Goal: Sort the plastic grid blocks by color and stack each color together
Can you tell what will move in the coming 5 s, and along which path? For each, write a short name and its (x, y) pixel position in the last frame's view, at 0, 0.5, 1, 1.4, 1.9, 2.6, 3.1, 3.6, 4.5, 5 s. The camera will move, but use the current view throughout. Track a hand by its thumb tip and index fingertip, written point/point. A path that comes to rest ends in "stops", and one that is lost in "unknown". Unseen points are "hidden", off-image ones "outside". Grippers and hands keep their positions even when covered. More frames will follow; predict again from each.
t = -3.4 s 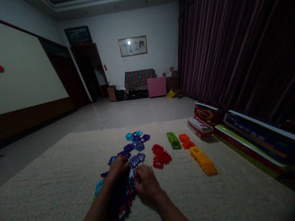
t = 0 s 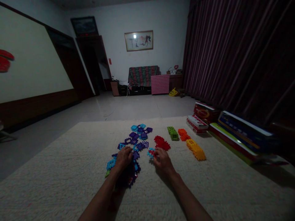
light blue open-frame grid block: (151, 153) (157, 149) (157, 149) (143, 160) stops
red grid block: (155, 153) (161, 149) (160, 149) (155, 150) (159, 150) hidden hidden hidden hidden hidden
red open-frame grid block: hidden (126, 151) (126, 151) (126, 151) (119, 147) (115, 157) (123, 154) (124, 151) (141, 154) (166, 154)
pile of purple and blue grid blocks: (129, 160) (129, 160) (129, 160) (129, 160) (129, 160) (123, 166) (123, 165) (125, 163) (128, 156) (128, 159)
left hand: (131, 153)/(133, 151) (126, 149)/(129, 147) (124, 150)/(127, 148) (123, 151)/(125, 149) (119, 148)/(122, 146) (114, 157)/(116, 154) (120, 154)/(122, 151) (123, 152)/(124, 148) (132, 154)/(133, 150) (114, 161)/(118, 158)
right hand: (156, 158)/(153, 156) (162, 154)/(161, 149) (160, 154)/(160, 148) (155, 154)/(155, 149) (147, 167)/(143, 166) (131, 173)/(125, 163) (129, 162)/(128, 152) (131, 161)/(130, 150) (145, 153)/(144, 150) (164, 150)/(165, 145)

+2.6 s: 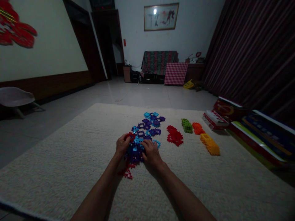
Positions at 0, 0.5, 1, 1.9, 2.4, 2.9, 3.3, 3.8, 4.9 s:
red open-frame grid block: (131, 137) (139, 136) (140, 134) (155, 138) (179, 143) (180, 150) stops
bunch of red grid blocks: (128, 171) (128, 171) (128, 171) (128, 171) (128, 171) (128, 171) (128, 171) (128, 168) (143, 156)
pile of purple and blue grid blocks: (138, 145) (139, 145) (141, 143) (141, 138) (141, 142) (140, 141) (141, 139) (140, 136) (140, 136)
left hand: (130, 137)/(131, 135) (136, 135)/(138, 134) (139, 134)/(140, 131) (147, 137)/(147, 134) (131, 140)/(133, 139) (132, 156)/(131, 144) (133, 148)/(133, 140) unknown
right hand: (144, 153)/(140, 144) (143, 144)/(143, 135) (146, 143)/(145, 133) (159, 139)/(158, 136) (178, 139)/(179, 135) (144, 161)/(140, 157) (143, 162)/(140, 160) (133, 166)/(134, 160) (144, 159)/(146, 157)

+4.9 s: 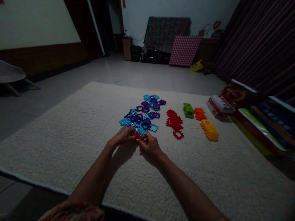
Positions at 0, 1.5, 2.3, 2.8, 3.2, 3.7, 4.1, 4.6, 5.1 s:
bunch of red grid blocks: (139, 139) (170, 123) stops
pile of purple and blue grid blocks: (139, 119) (134, 120) (133, 114) (130, 114) (131, 113) (132, 115) (133, 117) (133, 117) (135, 120)
left hand: (136, 136)/(134, 137) (155, 116)/(156, 116) (159, 108)/(159, 109) (160, 101)/(159, 100) (160, 101)/(157, 98) (155, 102)/(153, 101) (153, 103)/(153, 101) (155, 114)/(157, 111) (172, 113)/(173, 112)
right hand: (141, 141)/(142, 140) (179, 121)/(179, 119) (178, 119)/(177, 117) (175, 120)/(173, 118) (173, 115)/(172, 112) (169, 115)/(168, 113) (167, 116)/(168, 111) (170, 119)/(172, 113) (174, 119)/(176, 113)

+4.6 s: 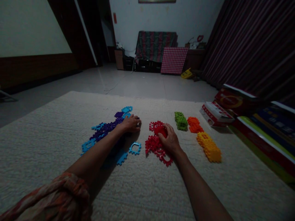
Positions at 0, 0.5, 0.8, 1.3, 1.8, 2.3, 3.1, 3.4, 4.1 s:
left hand: (142, 127)/(144, 123) (161, 125)/(163, 123) (157, 122)/(160, 120) (159, 123)/(162, 122) (158, 122)/(161, 121) (160, 124)/(162, 123) (159, 124)/(162, 123) (159, 123)/(162, 123) (161, 127)/(164, 126)
right hand: (159, 132)/(162, 125) (164, 133)/(166, 125) (165, 134)/(165, 126) (165, 129)/(167, 124) (174, 124)/(172, 122) (172, 127)/(170, 123) (166, 133)/(166, 124) (166, 133)/(167, 124) (169, 134)/(166, 128)

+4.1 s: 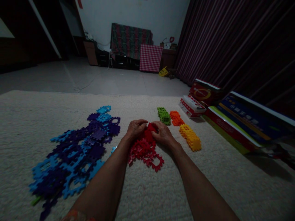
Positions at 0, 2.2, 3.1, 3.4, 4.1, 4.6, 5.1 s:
solid red grid block: (152, 129) (147, 114) (147, 114) (147, 114) (147, 114) hidden hidden
red grid block: hidden (145, 132) (147, 129) (147, 129) (148, 121) (147, 113) (146, 113)
right hand: (153, 132)/(150, 125) (141, 141)/(141, 135) (148, 132)/(145, 130) (150, 133)/(148, 130) (147, 126)/(144, 117) (148, 115)/(145, 109) (150, 117)/(145, 110)

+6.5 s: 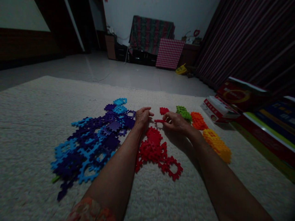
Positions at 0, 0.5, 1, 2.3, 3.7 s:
red open-frame grid block: (159, 122) (158, 124) (158, 124) (163, 110) (166, 111)
right hand: (165, 122)/(165, 121) (164, 129)/(160, 125) (160, 128)/(161, 124) (164, 115)/(158, 107) (152, 140)/(156, 133)

